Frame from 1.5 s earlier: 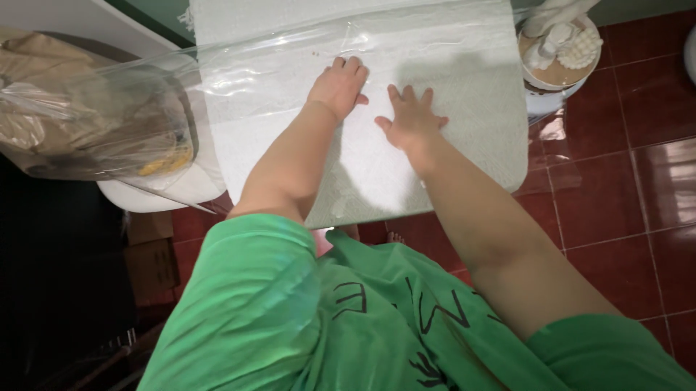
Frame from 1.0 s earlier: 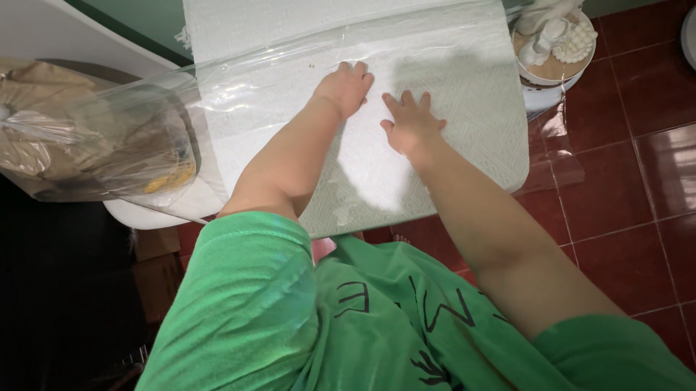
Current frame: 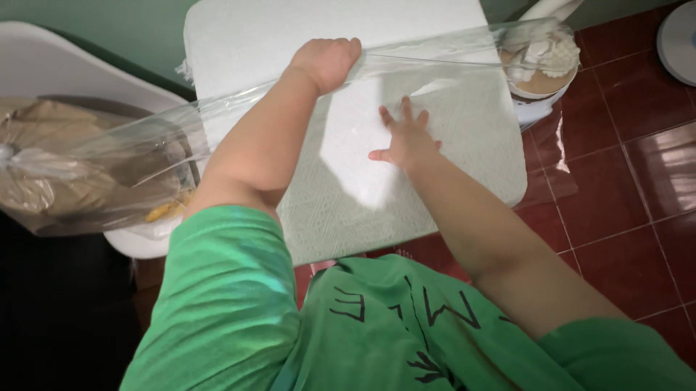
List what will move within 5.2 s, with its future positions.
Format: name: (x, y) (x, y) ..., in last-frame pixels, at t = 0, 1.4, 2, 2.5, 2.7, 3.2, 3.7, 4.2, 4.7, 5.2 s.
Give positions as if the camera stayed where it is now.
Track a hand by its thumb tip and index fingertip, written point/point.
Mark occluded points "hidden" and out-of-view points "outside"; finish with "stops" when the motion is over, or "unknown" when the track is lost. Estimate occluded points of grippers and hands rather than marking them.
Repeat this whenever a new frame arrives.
clear plastic table cover: (348, 136) (343, 119) (331, 128) (343, 145) (350, 143) (378, 120) (387, 115) (386, 125) (369, 153) (357, 151)
left hand: (341, 59)/(346, 55) outside outside (329, 94)/(335, 65) (280, 121)/(270, 109) (277, 75)/(280, 58) (244, 61)/(239, 35) (258, 105)/(229, 57) (276, 188)/(236, 165) (247, 184)/(202, 198)
right hand: (370, 163)/(381, 107) (367, 137)/(388, 97) (396, 79)/(439, 31) (318, 87)/(352, 48) (321, 87)/(347, 55) (314, 133)/(337, 92) (320, 150)/(342, 106) (351, 136)/(360, 107) (449, 134)/(466, 112) (458, 128)/(492, 104)

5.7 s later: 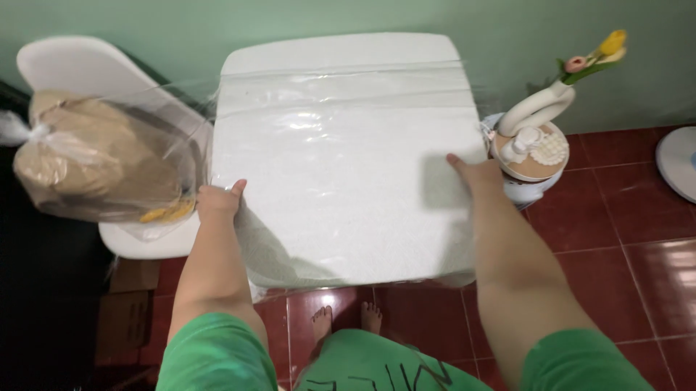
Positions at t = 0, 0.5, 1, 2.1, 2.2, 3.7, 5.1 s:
clear plastic table cover: (348, 168) (352, 173) (351, 172) (360, 161) (362, 160) (373, 137) (368, 181)
left hand: (246, 183)/(208, 194) (246, 191)/(209, 202) (248, 193)/(210, 201) (214, 104)/(228, 108) (196, 85)/(206, 88) (250, 6)/outside (269, 230)/(255, 209)
right hand: (445, 158)/(488, 166) (453, 167)/(483, 178) (455, 169)/(494, 173) (459, 38)/(450, 46) (490, 25)/(478, 34) outside (414, 223)/(422, 199)

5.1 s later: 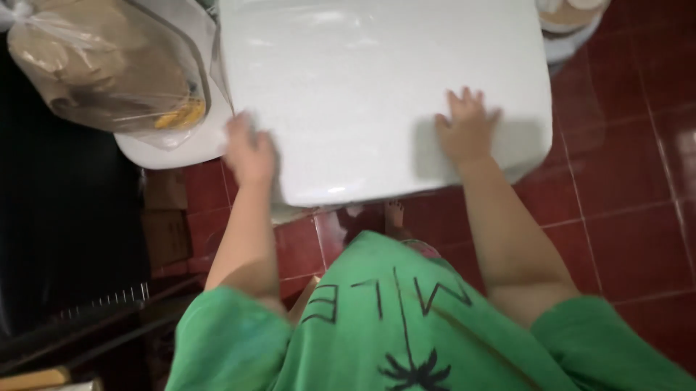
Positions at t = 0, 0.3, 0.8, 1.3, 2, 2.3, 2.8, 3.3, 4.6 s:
clear plastic table cover: (381, 71) (385, 71) (377, 89) (383, 94) (307, 94) (306, 88) (295, 79) (249, 108) (272, 110)
left hand: (269, 132)/(250, 109) (255, 137)/(238, 142) (280, 155)/(270, 145) (274, 157)/(257, 146) (310, 134)/(292, 117) (316, 140)/(298, 120) (318, 135)/(299, 113) (311, 133)/(286, 113) (312, 155)/(291, 137)
right hand: (431, 122)/(442, 94) (492, 113)/(520, 97) (464, 129)/(468, 122) (496, 100)/(489, 106) (458, 86)/(493, 79) (462, 75)/(487, 60) (412, 94)/(431, 72) (397, 94)/(403, 99) (419, 95)/(433, 62)

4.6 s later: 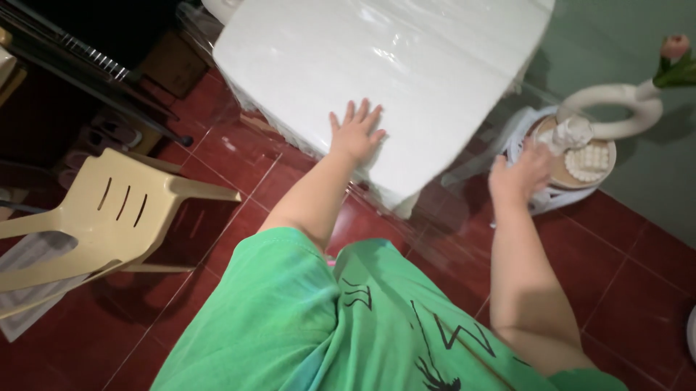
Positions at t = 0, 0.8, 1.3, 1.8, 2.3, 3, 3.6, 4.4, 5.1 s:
clear plastic table cover: (386, 71) (441, 41) (431, 52) (429, 58) (438, 69) (448, 78) (453, 90) (437, 106) (406, 69)
left hand: (386, 131)/(381, 104) (324, 55)/(323, 28) (338, 53)/(331, 19) (348, 42)/(343, 10) (334, 50)/(337, 19) (348, 107)/(357, 78) (360, 89)/(368, 62) (356, 84)/(364, 53) (337, 126)/(355, 87)
right hand: (502, 158)/(535, 143) (425, 88)/(453, 72) (419, 71)/(451, 57) (424, 58)/(457, 50) (437, 84)/(464, 66) (407, 133)/(440, 123) (423, 112)/(452, 101) (413, 125)/(439, 111) (389, 147)/(411, 131)

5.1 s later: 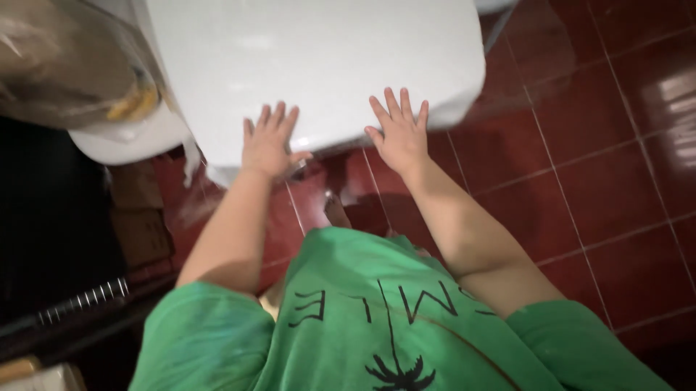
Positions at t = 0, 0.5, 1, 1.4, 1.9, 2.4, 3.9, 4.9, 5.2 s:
clear plastic table cover: (321, 49) (308, 80) (313, 78) (322, 64) (289, 26) (299, 14) (335, 33) (335, 43) (336, 44)
left hand: (309, 150)/(293, 105) (267, 131)/(267, 92) (275, 128)/(276, 93) (290, 120)/(280, 93) (281, 121)/(270, 97) (271, 108)/(258, 88) (267, 100)/(244, 65) stops
right hand: (368, 126)/(373, 96) (409, 104)/(404, 70) (367, 93)/(366, 57) (344, 86)/(344, 58) (330, 88)/(331, 63) (333, 91)/(343, 60) outside (333, 51)/(349, 15) (333, 53)/(349, 18)

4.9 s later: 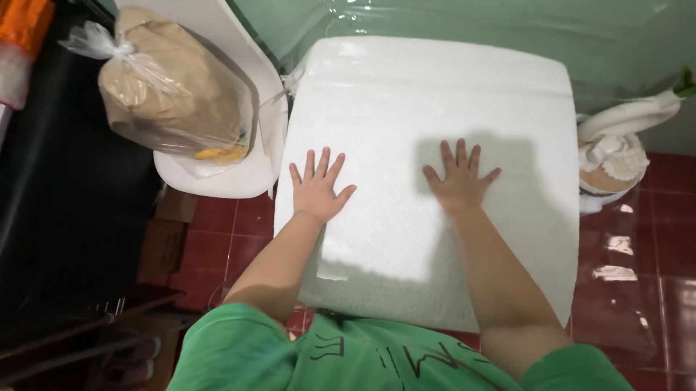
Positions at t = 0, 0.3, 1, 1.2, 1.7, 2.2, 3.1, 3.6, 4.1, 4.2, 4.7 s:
clear plastic table cover: (430, 163) (430, 164) (423, 179) (423, 165) (423, 139) (429, 145) (424, 152) (424, 147) (427, 133) (429, 136) (428, 162)
left hand: (356, 187)/(342, 153) (355, 189)/(343, 157) (390, 148)/(383, 118) (395, 145)/(391, 114) (387, 103)/(378, 79) (337, 10)/outside (334, 34)/(329, 20) (344, 45)/(328, 47) (406, 20)/(377, 23) (416, 24)/(383, 23) (412, 43)/(374, 42)
right hand: (424, 167)/(446, 142) (425, 169)/(446, 145) (414, 131)/(419, 111) (405, 103)/(417, 79) (420, 31)/(445, 43) (432, 31)/(458, 46) (441, 29)/(462, 52) (442, 28)/(462, 52) (437, 11)/(458, 34) (441, 10)/(457, 35) (521, 35)/(538, 66)

